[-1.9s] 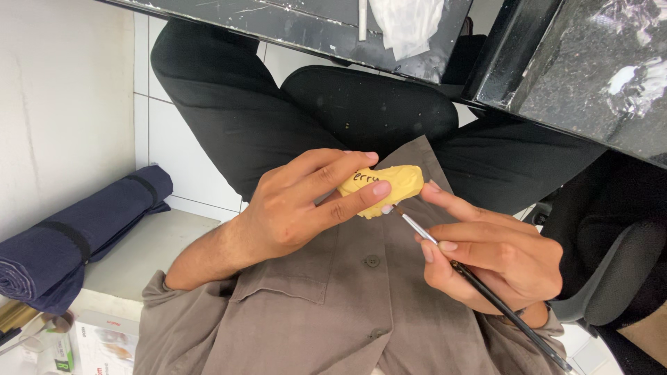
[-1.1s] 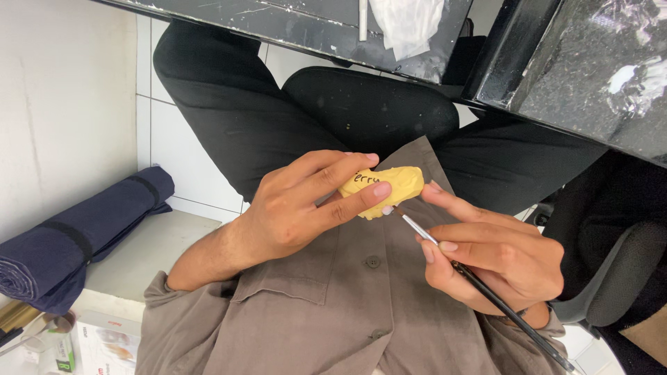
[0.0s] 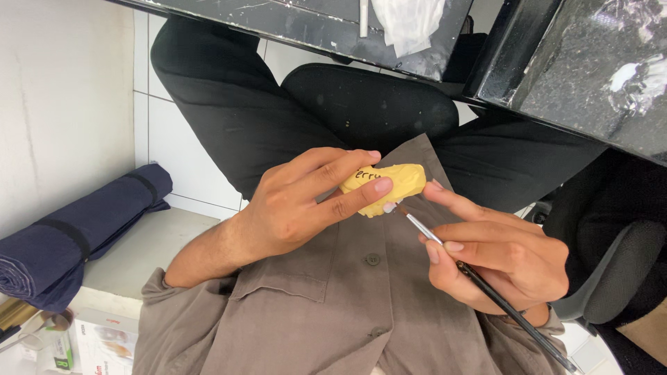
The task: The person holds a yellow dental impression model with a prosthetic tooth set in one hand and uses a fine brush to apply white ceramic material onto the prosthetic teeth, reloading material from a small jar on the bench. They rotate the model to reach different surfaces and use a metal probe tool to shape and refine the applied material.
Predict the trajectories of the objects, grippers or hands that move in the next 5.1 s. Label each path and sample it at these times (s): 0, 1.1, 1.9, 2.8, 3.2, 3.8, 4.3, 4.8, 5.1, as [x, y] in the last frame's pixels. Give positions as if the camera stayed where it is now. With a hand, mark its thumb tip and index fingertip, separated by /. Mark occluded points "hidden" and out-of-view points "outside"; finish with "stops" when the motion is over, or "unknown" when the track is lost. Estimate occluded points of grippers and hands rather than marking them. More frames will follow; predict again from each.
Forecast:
left hand: [364, 201]/[390, 177] [355, 196]/[383, 168] [354, 196]/[384, 170] [360, 202]/[382, 165] [355, 195]/[381, 166] [353, 195]/[381, 164] [355, 198]/[385, 173] [362, 201]/[388, 178] [363, 201]/[387, 179]

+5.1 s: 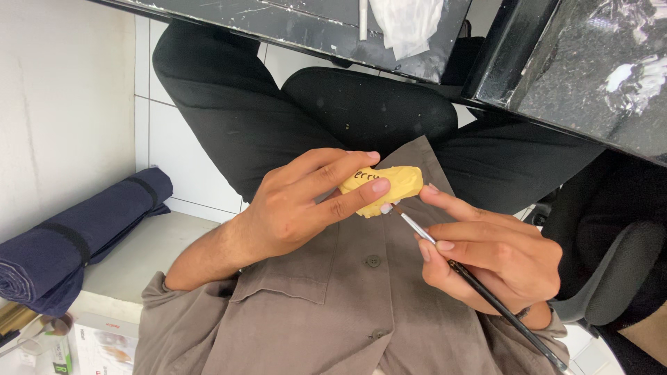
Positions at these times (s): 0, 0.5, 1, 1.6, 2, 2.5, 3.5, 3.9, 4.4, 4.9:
yellow dental model with white teeth: [384, 190] [385, 190] [392, 190] [361, 167] [298, 160] [255, 197] [189, 256] [193, 269] [215, 235] [223, 222]
fine brush with black handle: [478, 286] [481, 285] [478, 285] outside [651, 248] [621, 220] [533, 73] [541, 86] [445, 14] outside
silver metal probe tool: [364, 17] [364, 17] [364, 17] [364, 17] [364, 17] [364, 17] [364, 17] [364, 17] [364, 17] outside
left hand: [364, 201]/[387, 178] [364, 203]/[390, 178] [362, 203]/[383, 169] [347, 196]/[353, 130] [280, 181]/[310, 145] [254, 235]/[269, 174] [187, 302]/[201, 250] [185, 317]/[208, 272] [216, 281]/[231, 224] [219, 273]/[247, 210]
right hand: [420, 236]/[445, 237] [425, 237]/[451, 238] [428, 237]/[454, 236] outside/[647, 206] outside outside/[564, 173] [591, 143]/[511, 103] [585, 147]/[527, 109] [420, 8]/outside outside

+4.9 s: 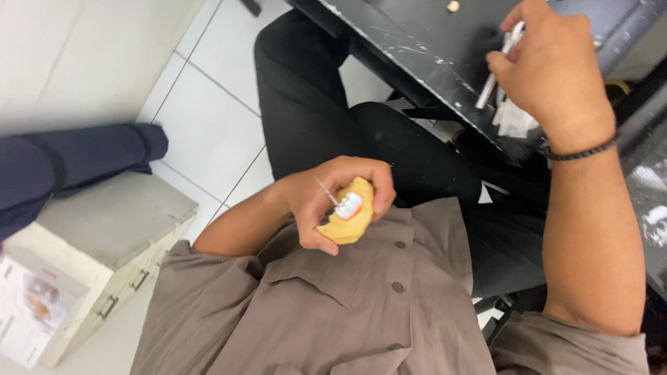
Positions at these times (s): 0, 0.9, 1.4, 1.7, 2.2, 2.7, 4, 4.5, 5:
yellow dental model with white teeth: [349, 213] [356, 262] [455, 202] [487, 225] [466, 254] [455, 286] [499, 283] [526, 173] [559, 161]
fine brush with black handle: [550, 103] [518, 74] stops
silver metal probe tool: [502, 58] [472, 342] [499, 237] [539, 243] [520, 268] [511, 285] [533, 278] [599, 279] [589, 275]
left hand: [332, 257]/[371, 209] [327, 300]/[374, 267] [472, 242]/[474, 176] [478, 271]/[497, 195] [447, 248]/[472, 234] [447, 316]/[484, 242] [473, 301]/[497, 268] [499, 203]/[507, 149] [521, 202]/[555, 142]
right hand: [496, 55]/[510, 31] [443, 337]/[439, 311] [463, 229]/[488, 198] [524, 234]/[533, 216] [502, 264]/[512, 248] [511, 304]/[502, 263] [493, 282]/[529, 265] [642, 296]/[611, 239] [570, 231]/[608, 222]

